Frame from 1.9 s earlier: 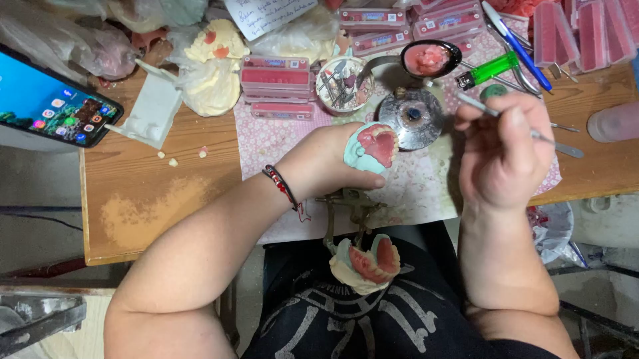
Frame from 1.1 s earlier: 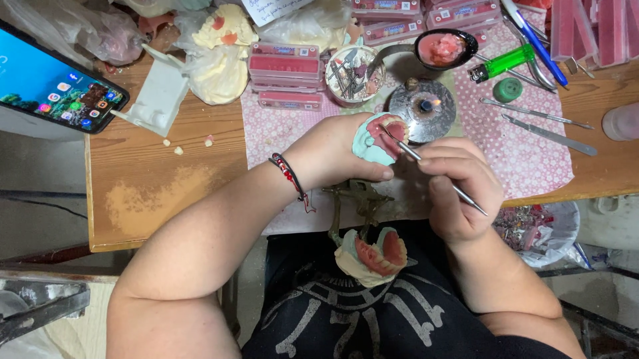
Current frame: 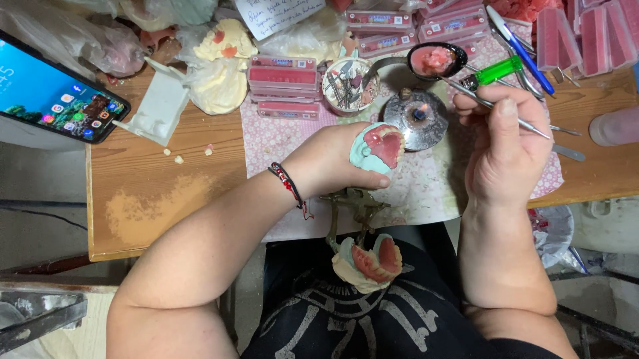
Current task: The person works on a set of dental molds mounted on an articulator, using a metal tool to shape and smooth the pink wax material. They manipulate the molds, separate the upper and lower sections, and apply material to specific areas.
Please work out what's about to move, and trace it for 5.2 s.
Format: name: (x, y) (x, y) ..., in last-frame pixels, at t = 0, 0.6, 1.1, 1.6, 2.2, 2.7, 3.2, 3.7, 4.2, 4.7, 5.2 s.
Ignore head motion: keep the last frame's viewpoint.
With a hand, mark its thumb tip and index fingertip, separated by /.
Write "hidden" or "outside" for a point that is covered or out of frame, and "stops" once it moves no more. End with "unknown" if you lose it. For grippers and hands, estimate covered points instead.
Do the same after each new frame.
brass articulator with upper and lower dental molds: (365, 206) (365, 205) (366, 206) (366, 207) (365, 207) (326, 208) (209, 241) (218, 241) (277, 230) (292, 217) (290, 223)
metal wax spatula: (496, 109) (424, 178) (423, 183) (438, 178) (520, 119) (479, 139) (488, 139) stops
small artificial tooth: hidden hidden hidden hidden hidden hidden hidden hidden (328, 139) (356, 149) (333, 167)
left hand: (385, 185)/(388, 148) (397, 188)/(388, 146) (396, 189)/(386, 146) (393, 189)/(385, 143) (385, 186)/(384, 155) (350, 185)/(346, 155) (225, 216)/(208, 194) (237, 215)/(224, 191) (301, 211)/(302, 184) (319, 210)/(325, 183) (323, 212)/(324, 180)
right hand: (504, 98)/(486, 94) (422, 189)/(412, 174) (419, 195)/(407, 178) (438, 187)/(421, 177) (521, 118)/(507, 107) (483, 143)/(481, 133) (363, 183)/(364, 182) (270, 155)/(263, 152) (342, 137)/(344, 134) (364, 151)/(368, 140) (344, 158)/(346, 150)

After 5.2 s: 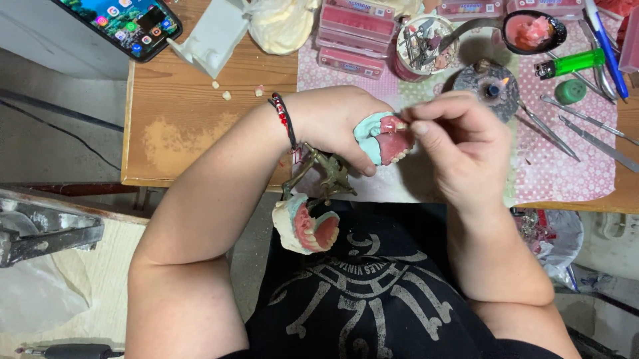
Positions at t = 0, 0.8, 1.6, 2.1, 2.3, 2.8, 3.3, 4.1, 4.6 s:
brass articulator with upper and lower dental molds: (334, 179) (332, 179) (334, 179) (334, 177) (336, 176) (336, 178) (336, 178) (363, 113) (386, 146)
left hand: (371, 174)/(377, 143) (369, 173)/(386, 152) (369, 173)/(398, 134) (378, 174)/(384, 135) (377, 175)/(381, 137) (377, 173)/(382, 134) (378, 174)/(385, 133) (388, 79)/(369, 18) (383, 100)/(428, 87)
right hand: (415, 119)/(420, 110) (391, 132)/(390, 124) (388, 135)/(387, 123) (388, 130)/(392, 122) (388, 128)/(390, 122) (388, 128)/(389, 122) (389, 127)/(388, 120) (348, 180)/(437, 93) (369, 202)/(426, 80)

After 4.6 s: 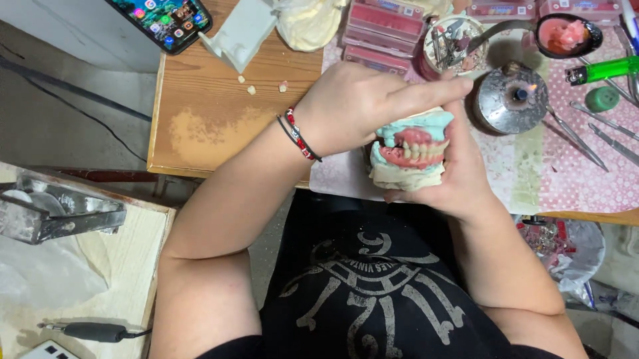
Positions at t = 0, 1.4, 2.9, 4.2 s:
brass articulator with upper and lower dental molds: (409, 145) (423, 140) (420, 147) (411, 150)
left hand: (409, 99)/(457, 86) (396, 151)/(406, 148) (395, 154)/(403, 148) (392, 140)/(393, 130)
right hand: (388, 200)/(454, 80) (392, 186)/(442, 89) (387, 192)/(434, 98) (382, 186)/(429, 97)

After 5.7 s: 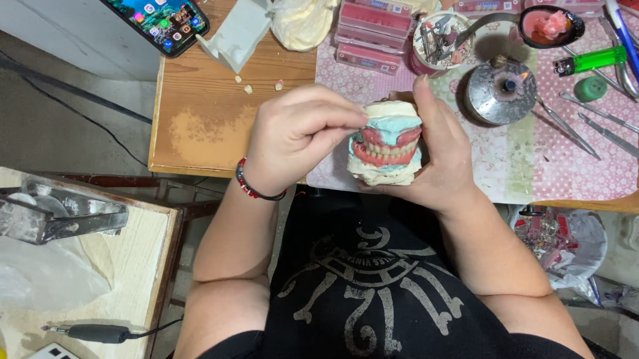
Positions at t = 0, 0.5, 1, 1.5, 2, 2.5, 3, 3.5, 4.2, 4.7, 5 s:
brass articulator with upper and lower dental molds: (386, 143) (390, 142) (414, 149) (414, 159) (418, 145) (380, 116) (376, 111) (377, 109) (382, 115) (385, 121) (386, 118)
metal wax spatula: (568, 128) (568, 128) (568, 128) (568, 128) (568, 128) (568, 128) (561, 127) (564, 130) (572, 122) (557, 117) (555, 115)
left hand: (353, 120)/(365, 122) (351, 115)/(368, 118) (375, 136)/(403, 114) (366, 142)/(438, 94) (402, 130)/(440, 73) (368, 89)/(366, 15) (361, 82)/(351, 22) (359, 83)/(343, 26) (371, 90)/(356, 35) (375, 104)/(358, 42) (372, 103)/(357, 42)
right hand: (359, 183)/(424, 84) (369, 191)/(415, 95) (395, 212)/(432, 100) (417, 214)/(419, 99) (422, 203)/(446, 73) (424, 163)/(479, 81) (564, 134)/(573, 134) (549, 128)/(575, 112) (571, 111)/(564, 107) (563, 114)/(552, 105) (573, 116)/(551, 103)

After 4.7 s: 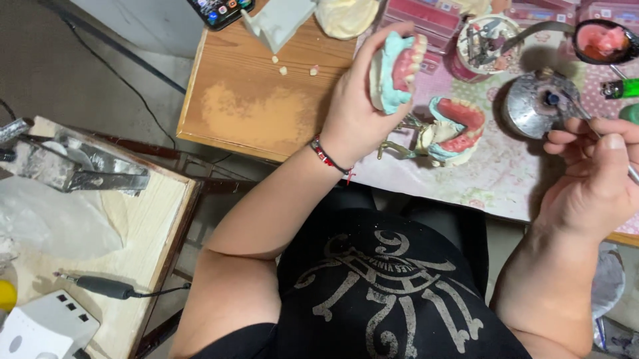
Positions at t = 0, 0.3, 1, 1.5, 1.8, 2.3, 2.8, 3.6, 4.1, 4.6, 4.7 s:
metal wax spatula: (602, 140) (599, 138) (613, 147) stops
left hand: (413, 100)/(408, 33) (410, 99)/(408, 32) (410, 87)/(412, 31) (409, 90)/(413, 33) (419, 83)/(412, 31) (414, 85)/(411, 30) (416, 86)/(411, 32) (415, 82)/(410, 30) (417, 82)/(412, 32) (414, 84)/(412, 33) (413, 85)/(412, 30)
right hand: (610, 137)/(599, 127) (620, 140)/(597, 125) (623, 140)/(599, 134) (620, 142)/(599, 134) stops

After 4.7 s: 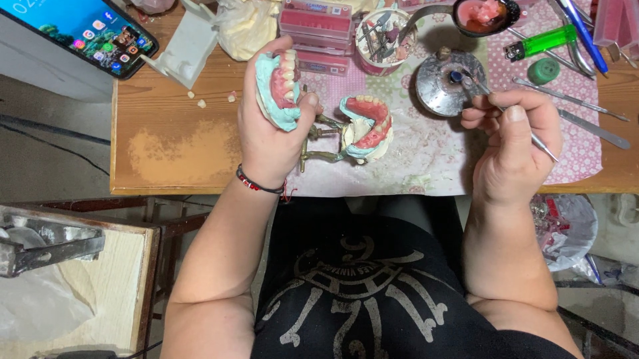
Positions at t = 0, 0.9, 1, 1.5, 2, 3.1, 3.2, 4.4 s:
metal wax spatula: (510, 116) (509, 114) (509, 114) (509, 115) (509, 115) (415, 175) (415, 176) (417, 181)
right hand: (513, 107)/(499, 101) (512, 106)/(498, 100) (513, 106)/(498, 101) (513, 106)/(498, 101) (512, 106)/(499, 101) (418, 183)/(398, 167) (420, 182)/(398, 169) (425, 186)/(402, 171)

